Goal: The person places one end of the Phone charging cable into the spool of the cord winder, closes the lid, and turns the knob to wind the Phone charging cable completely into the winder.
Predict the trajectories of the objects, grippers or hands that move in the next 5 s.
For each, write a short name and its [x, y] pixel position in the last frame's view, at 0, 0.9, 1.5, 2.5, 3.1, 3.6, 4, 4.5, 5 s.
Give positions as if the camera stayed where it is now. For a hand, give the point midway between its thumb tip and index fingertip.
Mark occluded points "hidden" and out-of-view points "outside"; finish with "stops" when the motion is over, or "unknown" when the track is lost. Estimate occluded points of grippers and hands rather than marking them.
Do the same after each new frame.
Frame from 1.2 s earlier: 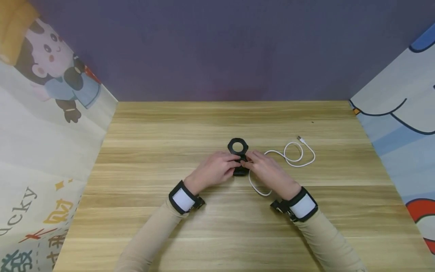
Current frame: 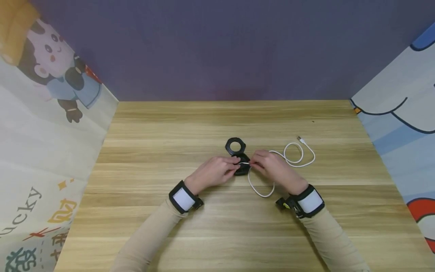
right hand: [253, 166] [254, 163] [253, 164] [255, 166] [250, 149] [240, 141] [238, 141] stops

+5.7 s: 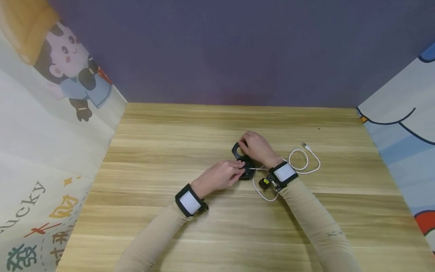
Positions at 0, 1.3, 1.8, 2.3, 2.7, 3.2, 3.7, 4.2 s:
black hexagonal cord winder: [245, 166] [246, 166] [246, 166] [246, 167] [247, 179] [246, 176] stops
white phone charging cable: [290, 161] [290, 161] [290, 161] [291, 162] [290, 165] [288, 168] stops
right hand: [242, 142] [244, 138] [245, 142] [246, 147] [246, 152] [247, 151] [247, 153] [247, 158]

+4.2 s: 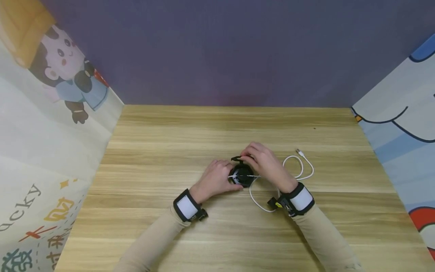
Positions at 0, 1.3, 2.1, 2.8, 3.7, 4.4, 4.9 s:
right hand: [243, 158] [244, 173] [244, 178] [242, 185] [242, 186] stops

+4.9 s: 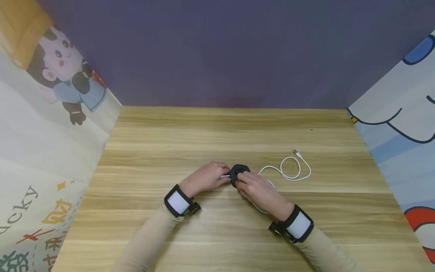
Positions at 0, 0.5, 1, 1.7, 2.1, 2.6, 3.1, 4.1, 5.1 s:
right hand: [240, 190] [240, 190] [240, 188] [240, 188] [240, 188] [240, 188] [240, 188] [240, 188] [241, 177]

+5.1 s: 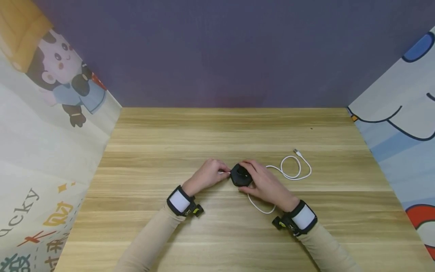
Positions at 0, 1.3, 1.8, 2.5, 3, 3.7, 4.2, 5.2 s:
black hexagonal cord winder: [241, 175] [242, 174] [242, 171] [243, 163] [242, 160] [243, 154] [242, 153] [248, 151]
white phone charging cable: [281, 172] [281, 171] [280, 171] [280, 173] [280, 173] [279, 175] [278, 175] [272, 173]
left hand: [233, 174] [233, 175] [233, 173] [233, 165] [232, 161] [231, 156] [230, 155] [221, 154]
right hand: [241, 177] [244, 176] [245, 173] [246, 165] [246, 161] [246, 156] [244, 155] [251, 153]

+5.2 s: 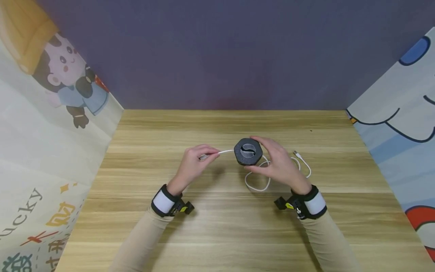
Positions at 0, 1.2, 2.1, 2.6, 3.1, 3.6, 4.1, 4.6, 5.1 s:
black hexagonal cord winder: [248, 152] [251, 150] [246, 152] [244, 153] [247, 143] [251, 136] [251, 134] [261, 128] [264, 127]
white phone charging cable: [272, 174] [272, 171] [268, 167] [265, 166] [269, 150] [272, 142] [272, 140] [279, 136] [281, 134]
left hand: [221, 155] [213, 157] [214, 163] [222, 161] [235, 143] [239, 138] [239, 138] [229, 136] [224, 137]
right hand: [251, 153] [253, 151] [249, 153] [246, 154] [250, 144] [254, 137] [254, 136] [262, 130] [267, 128]

